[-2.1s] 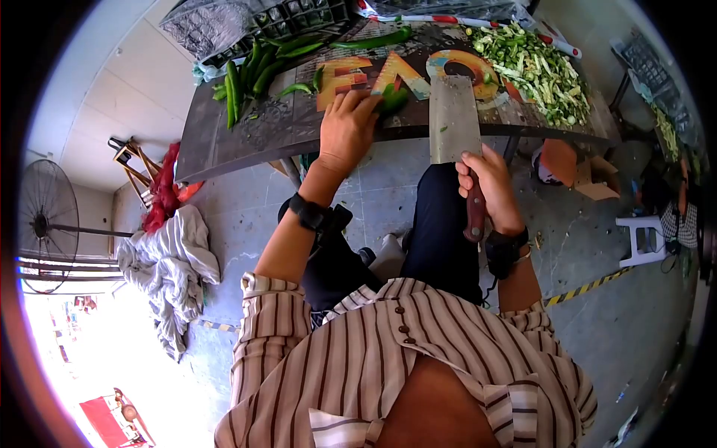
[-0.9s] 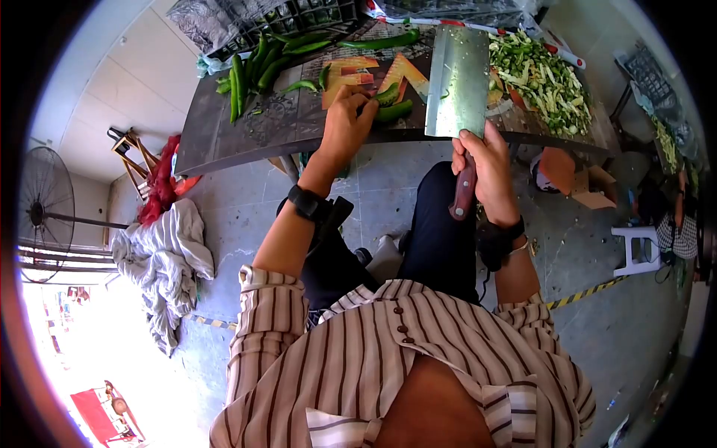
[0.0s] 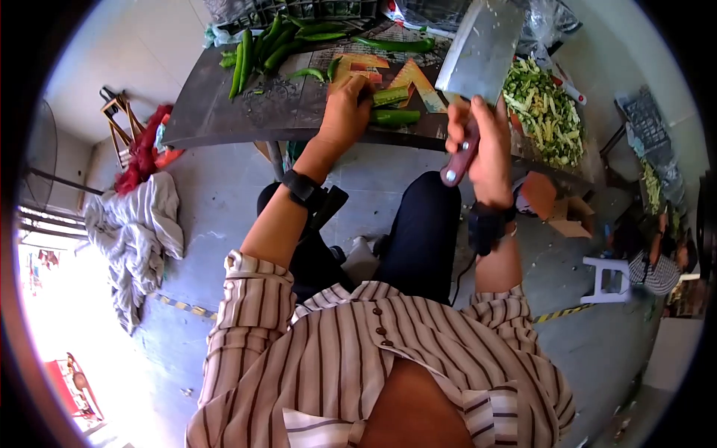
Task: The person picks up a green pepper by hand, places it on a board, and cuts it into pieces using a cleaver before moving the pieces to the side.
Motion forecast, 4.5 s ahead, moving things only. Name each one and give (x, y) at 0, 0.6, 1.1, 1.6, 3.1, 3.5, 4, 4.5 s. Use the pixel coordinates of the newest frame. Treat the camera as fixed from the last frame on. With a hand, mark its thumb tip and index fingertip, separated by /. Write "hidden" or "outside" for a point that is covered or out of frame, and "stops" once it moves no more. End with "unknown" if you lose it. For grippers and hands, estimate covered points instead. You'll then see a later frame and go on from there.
cleaver with dark red handle: (476, 69) (436, 60) (388, 61) (380, 60) (386, 59) (393, 58) (400, 53) (407, 53)
right hand: (476, 98)/(471, 94) (435, 90)/(440, 102) (390, 96)/(399, 103) (386, 94)/(400, 104) (394, 94)/(401, 98) (400, 85)/(408, 90) (406, 81)/(412, 83) (411, 82)/(419, 87)

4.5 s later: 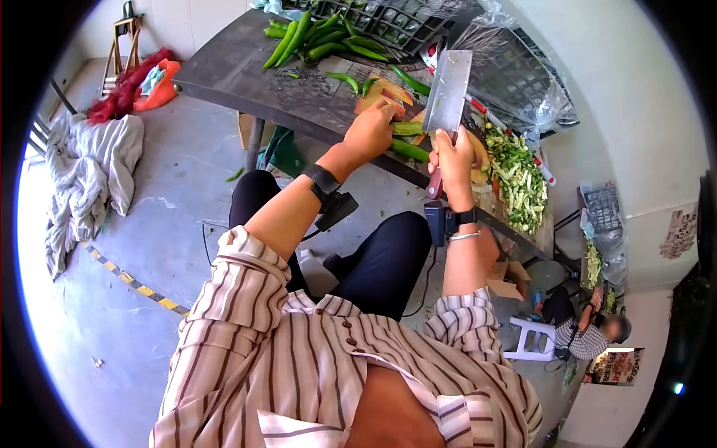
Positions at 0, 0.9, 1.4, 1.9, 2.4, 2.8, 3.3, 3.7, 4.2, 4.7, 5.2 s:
cleaver with dark red handle: (446, 104) (457, 110) (454, 120) (496, 170) (473, 181) (473, 184) (473, 185) (473, 186) (472, 186) (473, 185) (558, 168)
split green pepper piece: (406, 129) (405, 126) (406, 126) (410, 128) (417, 142) (415, 132) (424, 129) (416, 127) (406, 127) (396, 118) (390, 122)
long green pepper piece: (409, 149) (409, 149) (409, 149) (409, 149) (414, 150) (416, 137) (425, 134) (412, 134) (408, 131) (412, 135) (409, 140)
left hand: (392, 124)/(398, 116) (386, 122)/(396, 116) (390, 123)/(399, 116) (397, 125)/(399, 118) (405, 156)/(416, 130) (403, 137)/(417, 124) (415, 139)/(432, 123) (393, 139)/(405, 127) (382, 124)/(402, 117) (399, 134)/(414, 126) (398, 141)/(408, 132)
right hand: (438, 129)/(442, 135) (450, 131)/(452, 136) (450, 133)/(450, 137) (489, 182)/(490, 185) (469, 198)/(468, 203) (470, 202)/(468, 206) (471, 203)/(468, 208) (470, 204)/(467, 209) (469, 205)/(465, 208) (470, 205)/(468, 210) (542, 187)/(533, 192)

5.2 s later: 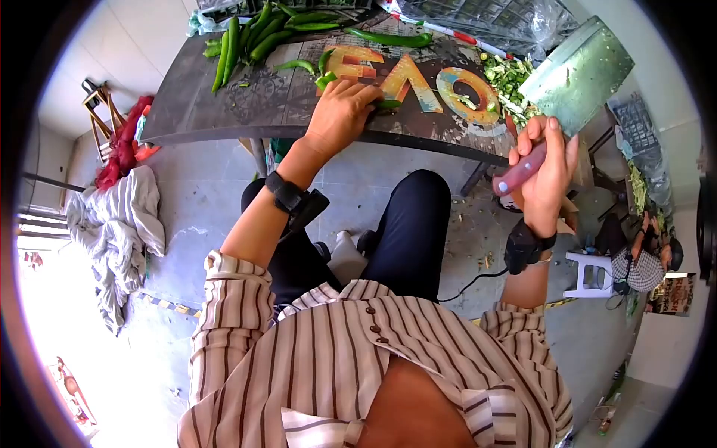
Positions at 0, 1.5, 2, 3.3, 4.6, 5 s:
cleaver with dark red handle: (568, 90) (404, 94) (397, 92) (389, 86) (389, 64) (387, 76)
split green pepper piece: (354, 91) (336, 82) (335, 81) stops
long green pepper piece: (380, 104) (392, 113) (389, 112) (387, 108) stops
right hand: (553, 118)/(544, 127) (441, 112)/(452, 107) (435, 111)/(451, 110) (422, 102)/(432, 106) (407, 81)/(412, 86) (414, 91)/(420, 97)

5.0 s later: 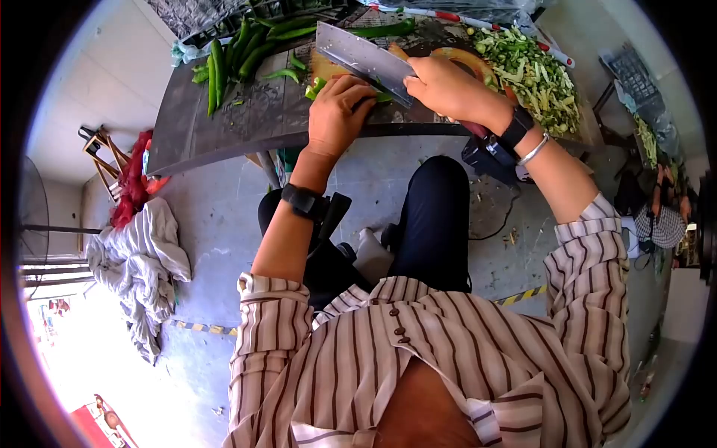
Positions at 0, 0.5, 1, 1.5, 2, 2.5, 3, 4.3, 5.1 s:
cleaver with dark red handle: (376, 68) (378, 77) (371, 68) (400, 46) (374, 72) (370, 72) (359, 65) (387, 59) (373, 75)
split green pepper piece: (320, 85) (322, 86) (325, 89) (322, 86) (321, 86) (322, 88) (366, 99) (374, 101) (373, 103)
left hand: (371, 101)/(371, 93) (375, 100)/(374, 98) (379, 103)/(380, 100) (374, 101)/(373, 98) (371, 101)/(372, 95) (374, 102)/(373, 101) (361, 97)/(364, 90) (358, 109)/(366, 100) (360, 113)/(365, 102)
right hand: (407, 78)/(415, 83) (406, 82)/(419, 87) (398, 78)/(414, 85) (417, 54)/(423, 62) (405, 83)/(418, 92) (398, 84)/(415, 90) (387, 80)/(400, 88) (409, 72)/(416, 78) (404, 84)/(416, 88)

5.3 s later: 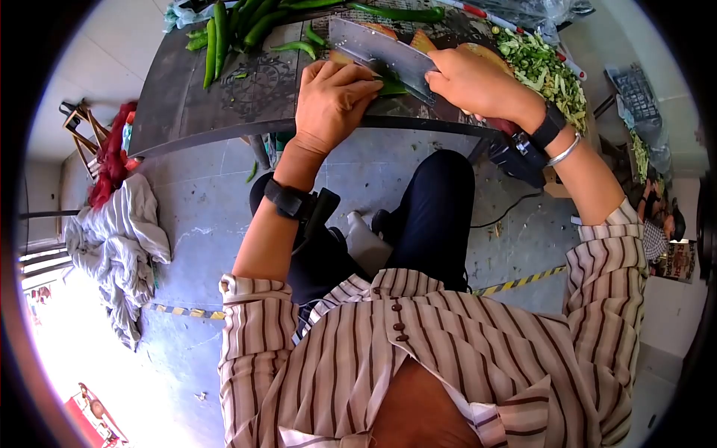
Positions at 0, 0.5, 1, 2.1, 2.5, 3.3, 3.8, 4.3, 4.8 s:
cleaver with dark red handle: (395, 63) (380, 49) (393, 55) (387, 62) (373, 52) (414, 24) (493, 110) (485, 123) (484, 77)
split green pepper piece: (388, 85) (387, 86) (387, 86) (382, 86) (383, 89) (376, 80) (376, 84) (376, 80) (378, 58)
long green pepper piece: (388, 92) (387, 92) (387, 91) (382, 91) (382, 93) (377, 85) (376, 88) (377, 84) (378, 59)
left hand: (371, 93)/(379, 83) (372, 92)/(378, 84) (373, 93)/(378, 83) (371, 91)/(375, 81) (373, 90)/(376, 83) (366, 84)/(368, 76) (366, 86)/(370, 75) (364, 85)/(370, 73) (362, 65)/(374, 53)
right hand: (429, 73)/(438, 76) (405, 70)/(417, 77) (425, 69)/(434, 77) (418, 78)/(431, 87) (404, 71)/(417, 76) (435, 46)/(434, 53) (499, 130)/(498, 138) (492, 145)/(491, 154) (495, 100)/(496, 108)

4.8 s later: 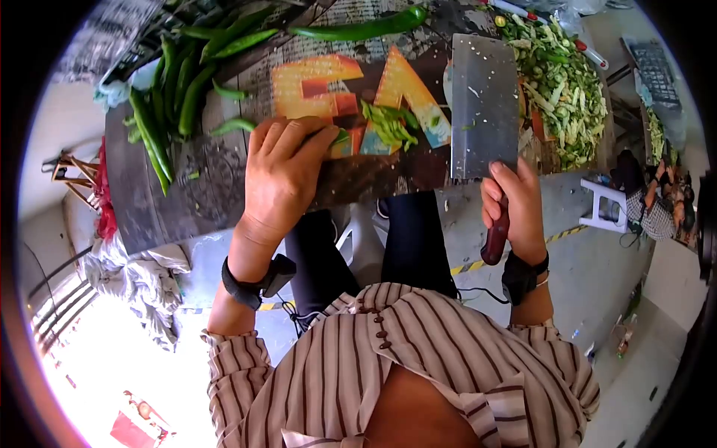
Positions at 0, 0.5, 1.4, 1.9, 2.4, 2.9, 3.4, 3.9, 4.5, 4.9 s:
cleaver with dark red handle: (485, 125) (564, 124) (584, 117) (391, 113) (375, 135) (365, 132) (364, 131) (358, 137) (365, 133) (367, 132)
split green pepper piece: (338, 136) (312, 124) (321, 119) (330, 132) (334, 139) (335, 148) (334, 146) (334, 147) (340, 147) (315, 121)
long green pepper piece: (338, 140) (305, 139) hidden hidden hidden hidden hidden hidden hidden hidden
left hand: (320, 147)/(332, 129) (419, 130)/(432, 119) (338, 119)/(346, 78) (321, 145)/(332, 130) (318, 149)/(327, 133) (321, 156)/(335, 137) (318, 154)/(337, 134) (316, 156)/(328, 142) (320, 158)/(335, 137) (305, 133)/(302, 108)
right hand: (496, 165)/(495, 172) (573, 168)/(569, 177) (594, 155)/(587, 170) (431, 166)/(439, 165) (403, 183)/(409, 174) (399, 182)/(408, 181) (393, 179)/(400, 178) (391, 186)/(395, 185) stops

